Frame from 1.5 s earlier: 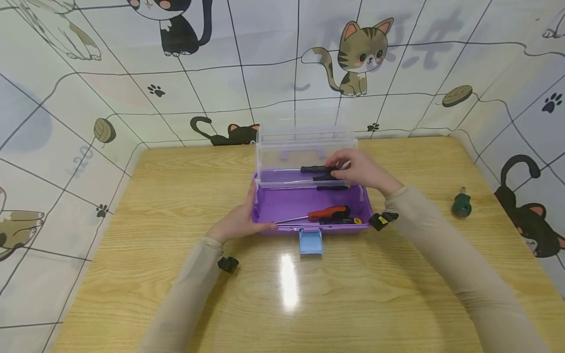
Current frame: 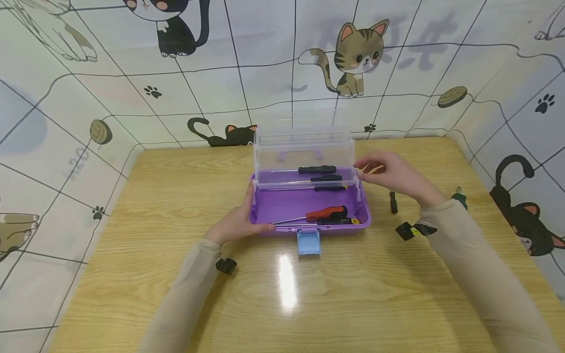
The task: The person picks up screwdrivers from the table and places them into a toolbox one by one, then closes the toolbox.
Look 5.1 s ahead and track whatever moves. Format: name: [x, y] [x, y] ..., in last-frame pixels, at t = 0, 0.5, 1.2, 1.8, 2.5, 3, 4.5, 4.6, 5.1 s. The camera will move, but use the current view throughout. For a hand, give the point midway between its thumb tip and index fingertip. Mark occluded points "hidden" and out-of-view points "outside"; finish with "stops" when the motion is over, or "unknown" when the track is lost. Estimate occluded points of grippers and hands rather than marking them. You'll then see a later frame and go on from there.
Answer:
small black screwdriver: [393, 200] [393, 200] [393, 200] [393, 200] [393, 200] [391, 198] [387, 194] [386, 192] [383, 183]
right hand: [361, 172] [371, 176] [382, 182] [390, 190] [399, 193] [394, 197] [393, 194] [393, 192] [390, 183]

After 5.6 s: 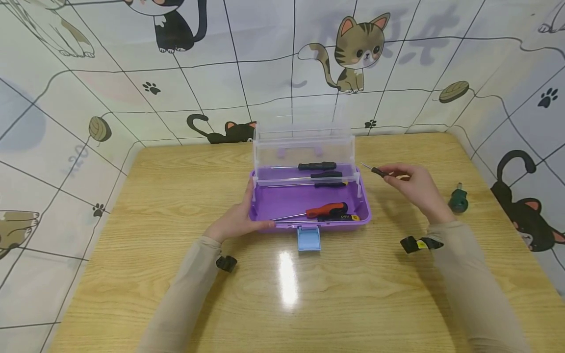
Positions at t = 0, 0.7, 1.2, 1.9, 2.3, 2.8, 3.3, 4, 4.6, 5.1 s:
small black screwdriver: [378, 172] [367, 166] [356, 156] [330, 149] [323, 139] [319, 134] [318, 141] stops
right hand: [385, 173] [374, 167] [365, 158] [339, 149] [331, 139] [328, 134] [327, 132] [342, 137] [353, 149] [368, 159]

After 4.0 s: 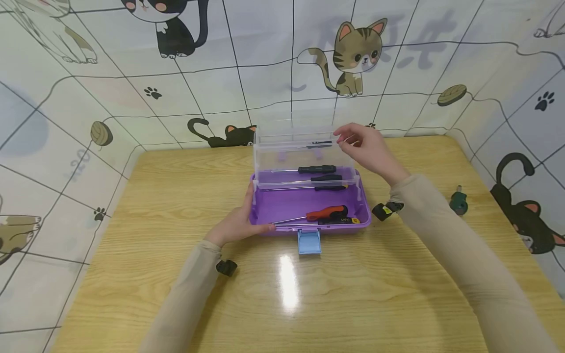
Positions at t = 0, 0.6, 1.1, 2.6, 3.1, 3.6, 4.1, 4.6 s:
stubby green screwdriver: [459, 201] [459, 201] [459, 201] [459, 201] [459, 201] [461, 197] [461, 198] [450, 192]
right hand: [341, 139] [353, 151] [367, 161] [421, 181] [454, 183] [464, 191] [463, 196] [451, 190]

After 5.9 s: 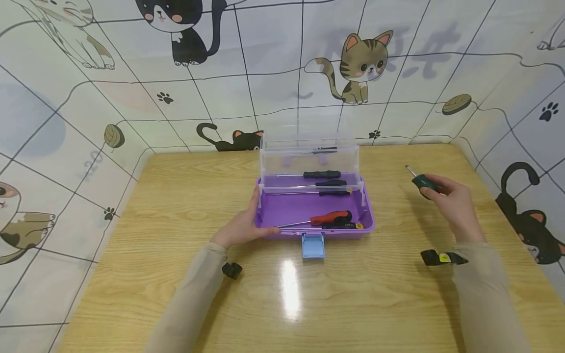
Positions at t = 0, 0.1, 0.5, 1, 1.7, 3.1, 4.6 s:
stubby green screwdriver: [422, 180] [419, 180] [407, 178] [395, 172] [381, 160] [362, 139] [329, 122]
right hand: [428, 180] [425, 180] [413, 178] [401, 171] [385, 160] [366, 139] [336, 121]

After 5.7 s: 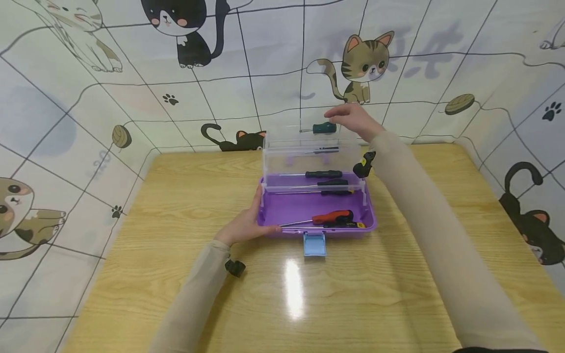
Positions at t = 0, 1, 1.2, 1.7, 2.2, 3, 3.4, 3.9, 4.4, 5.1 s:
right hand: [331, 116] [360, 118] [360, 125] [358, 137] [355, 140] [356, 140] [352, 139] [350, 137] [353, 135] [358, 127]

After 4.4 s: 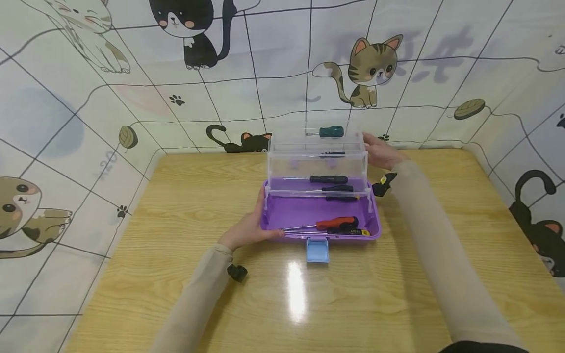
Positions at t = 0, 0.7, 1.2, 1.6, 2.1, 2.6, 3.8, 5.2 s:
left hand: [277, 208] [276, 207] [276, 207] [276, 208] [276, 208] [276, 209] [275, 210] [267, 137]
right hand: [358, 139] [364, 131] [368, 129] [371, 123] [373, 114] [376, 109] [382, 122] [385, 140]

